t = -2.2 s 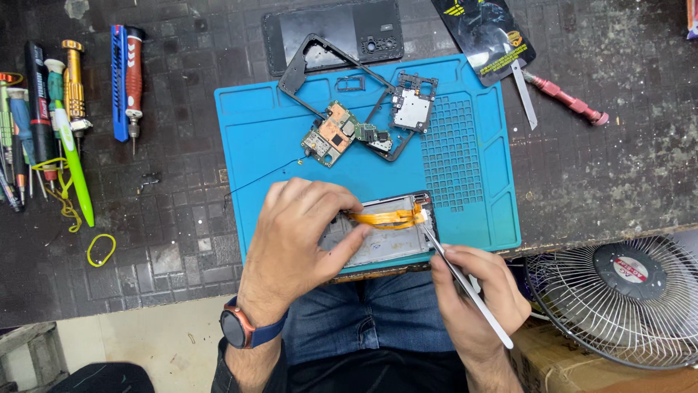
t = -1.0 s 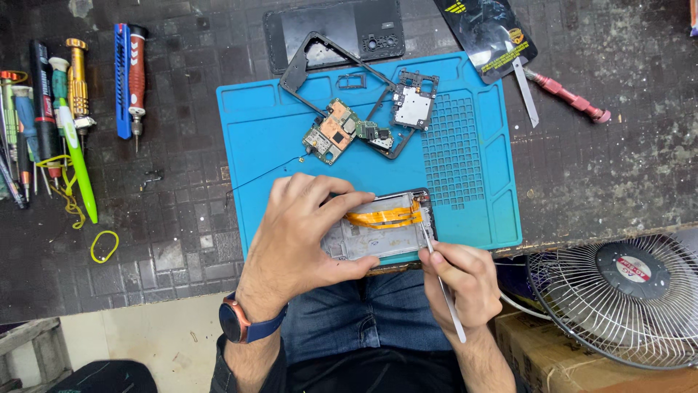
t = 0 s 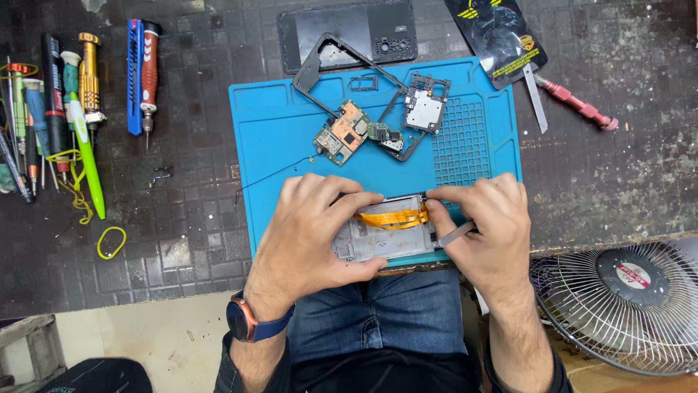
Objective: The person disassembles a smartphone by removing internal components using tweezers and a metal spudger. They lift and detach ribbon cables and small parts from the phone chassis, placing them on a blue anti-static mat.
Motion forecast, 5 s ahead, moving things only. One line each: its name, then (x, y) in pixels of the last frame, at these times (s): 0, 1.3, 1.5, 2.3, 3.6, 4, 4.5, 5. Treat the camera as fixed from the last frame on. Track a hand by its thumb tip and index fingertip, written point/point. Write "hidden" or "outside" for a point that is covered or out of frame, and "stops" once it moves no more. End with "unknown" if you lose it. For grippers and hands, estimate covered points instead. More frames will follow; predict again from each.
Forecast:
metal tweezers: (457, 233) (462, 191) (477, 194) (544, 205) (534, 207) (538, 212) (486, 268) (523, 277)
left hand: (380, 264)/(375, 201) (379, 265)/(374, 200) (379, 265)/(374, 200) (371, 230)/(360, 213) (369, 213)/(352, 206) (369, 209)/(351, 202) (386, 243)/(355, 200) (396, 250)/(364, 208)
right hand: (431, 205)/(436, 193) (434, 151)/(431, 137) (449, 155)/(453, 144) (557, 202)/(549, 197) (550, 205)/(539, 203) (552, 217)/(544, 209) (484, 279)/(509, 266) (508, 285)/(525, 281)

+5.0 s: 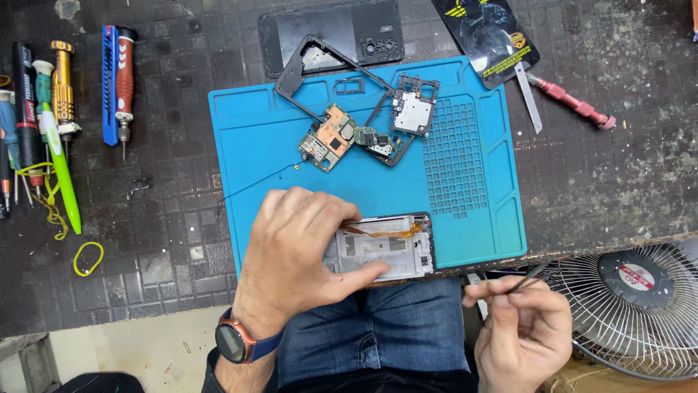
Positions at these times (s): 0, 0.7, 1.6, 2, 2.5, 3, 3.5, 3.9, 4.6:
metal tweezers: (518, 286) (466, 272) (454, 250) (452, 251) (448, 258) (445, 260) (443, 256) stops
left hand: (384, 264)/(349, 220) (381, 273)/(347, 223) (385, 285)/(347, 225) (384, 293)/(352, 221) (385, 289)/(354, 221) stops
right hand: (502, 295)/(520, 291) (460, 277)/(471, 258) (454, 259)/(462, 242) (447, 257)/(460, 237) (440, 259)/(450, 235) (438, 263)/(446, 233) (433, 262)/(437, 232) stops

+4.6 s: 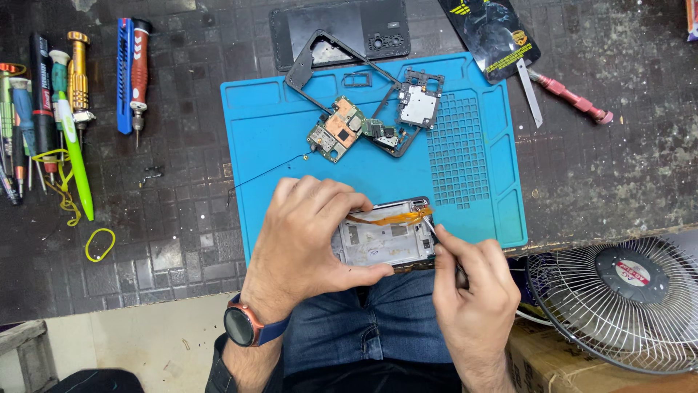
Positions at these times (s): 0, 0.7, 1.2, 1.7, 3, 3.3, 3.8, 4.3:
metal tweezers: (445, 247) (442, 242) (476, 247) (445, 210) (424, 204) (424, 203) (429, 202) (455, 201)
orange ribbon cable: (389, 221) (385, 217) (389, 221) (390, 209) (387, 205) (389, 201) (392, 205) (413, 216)
left hand: (390, 270)/(361, 209) (387, 271)/(360, 210) (375, 235)/(358, 209) (366, 213)/(357, 200) (369, 216)/(344, 187) (369, 217)/(344, 194) stops
right hand: (441, 248)/(443, 227) (441, 246)/(444, 229) (436, 248)/(460, 231) (424, 216)/(440, 197) (421, 210)/(434, 194) (421, 209)/(437, 194) (427, 209)/(440, 193) (444, 200)/(456, 192)

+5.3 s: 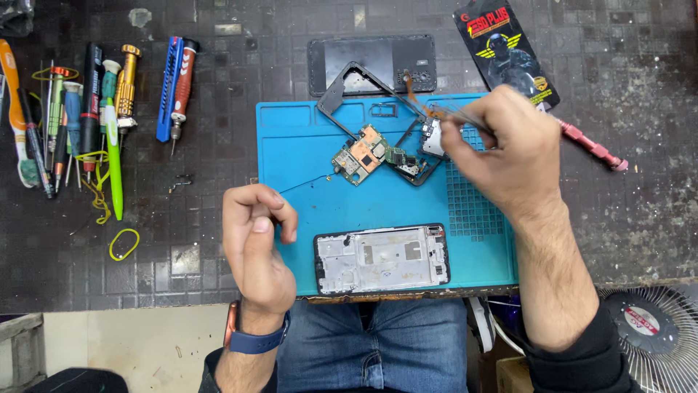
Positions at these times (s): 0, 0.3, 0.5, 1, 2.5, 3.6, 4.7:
metal tweezers: (464, 119) (442, 142) (450, 131) (452, 120) (469, 110) (520, 85) (588, 75)
phone chassis with cracked screen: (382, 259) (382, 259) (382, 259) (382, 259) (395, 222) (401, 216) (402, 231)
orange ribbon cable: (418, 103) (408, 118) (413, 122) stops
left hand: (261, 219)/(273, 205) (262, 212)/(277, 201) (262, 211)/(276, 202) (257, 210)/(279, 204) (394, 253)/(384, 229) (367, 216)/(362, 113) (422, 224)/(474, 184)
right hand: (447, 122)/(465, 123) (431, 150)/(440, 132) (438, 140)/(451, 129) (445, 127)/(456, 129) (461, 114)/(475, 124) (505, 100)/(503, 116) (608, 77)/(610, 75)

